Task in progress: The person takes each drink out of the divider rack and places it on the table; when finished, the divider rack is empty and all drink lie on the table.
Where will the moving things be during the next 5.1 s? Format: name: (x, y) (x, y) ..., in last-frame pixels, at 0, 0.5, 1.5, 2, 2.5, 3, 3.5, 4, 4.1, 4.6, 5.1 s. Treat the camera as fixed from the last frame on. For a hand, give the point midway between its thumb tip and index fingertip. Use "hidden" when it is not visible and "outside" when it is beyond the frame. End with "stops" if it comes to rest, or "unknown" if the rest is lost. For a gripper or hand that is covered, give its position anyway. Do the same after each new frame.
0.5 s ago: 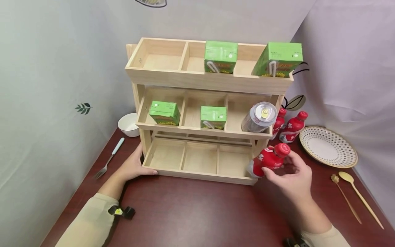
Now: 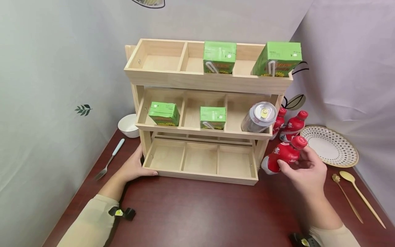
red drink bottle: (283, 155) (282, 151) (280, 144) (278, 139) (279, 134) (277, 133) stops
right hand: (289, 153) (285, 150) (279, 144) (278, 139) (278, 136) (276, 135) (281, 137) (291, 128) (289, 127) (276, 120) (261, 117)

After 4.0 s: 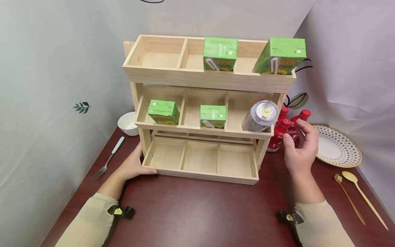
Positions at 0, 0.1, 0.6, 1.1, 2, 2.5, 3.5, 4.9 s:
silver drink can: (260, 116) (260, 116) (260, 116) (260, 116) (267, 117) (270, 117) (289, 115) (311, 125)
right hand: (294, 127) (292, 126) (278, 120) (262, 116) (271, 117) (275, 117) (299, 118) (319, 119)

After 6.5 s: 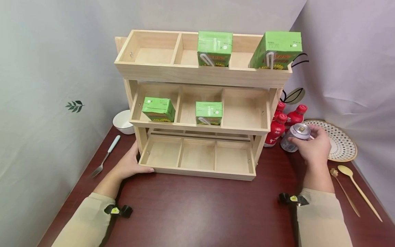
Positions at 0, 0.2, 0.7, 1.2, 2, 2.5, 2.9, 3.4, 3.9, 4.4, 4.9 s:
right hand: (301, 132) (301, 132) (300, 132) (300, 131) (322, 117) (259, 126) (233, 131) (223, 122) (217, 114) stops

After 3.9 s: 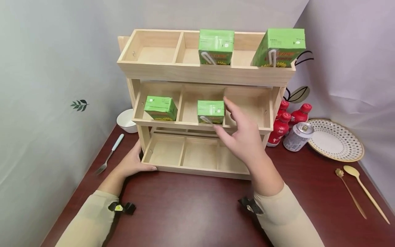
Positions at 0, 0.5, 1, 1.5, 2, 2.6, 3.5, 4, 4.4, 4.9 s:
green juice carton: (210, 112) (210, 112) (211, 113) (216, 113) (224, 113) (242, 119) (305, 130) (286, 148) (278, 151) (275, 151)
right hand: (219, 112) (219, 109) (219, 112) (226, 114) (236, 115) (263, 119) (329, 132) (303, 146) (292, 149) (289, 150)

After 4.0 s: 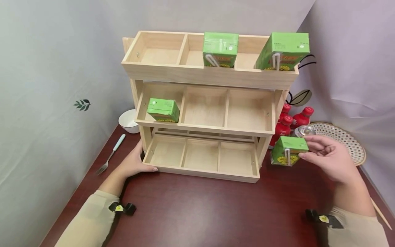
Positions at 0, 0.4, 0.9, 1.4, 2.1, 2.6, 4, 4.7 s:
green juice carton: (288, 151) (279, 153) (277, 153) (275, 154) (275, 155) (272, 154) stops
right hand: (305, 149) (293, 151) (290, 153) (289, 154) (289, 154) (297, 145) (212, 132) (171, 113)

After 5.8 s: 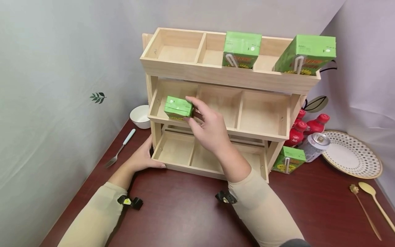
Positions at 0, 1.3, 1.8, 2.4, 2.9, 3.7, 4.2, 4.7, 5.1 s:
green juice carton: (178, 108) (186, 112) (194, 116) (215, 139) (240, 153) (293, 168) (325, 168) (320, 169) (316, 168)
right hand: (182, 108) (193, 113) (206, 121) (229, 140) (255, 155) (312, 168) (346, 164) (337, 165) (331, 166)

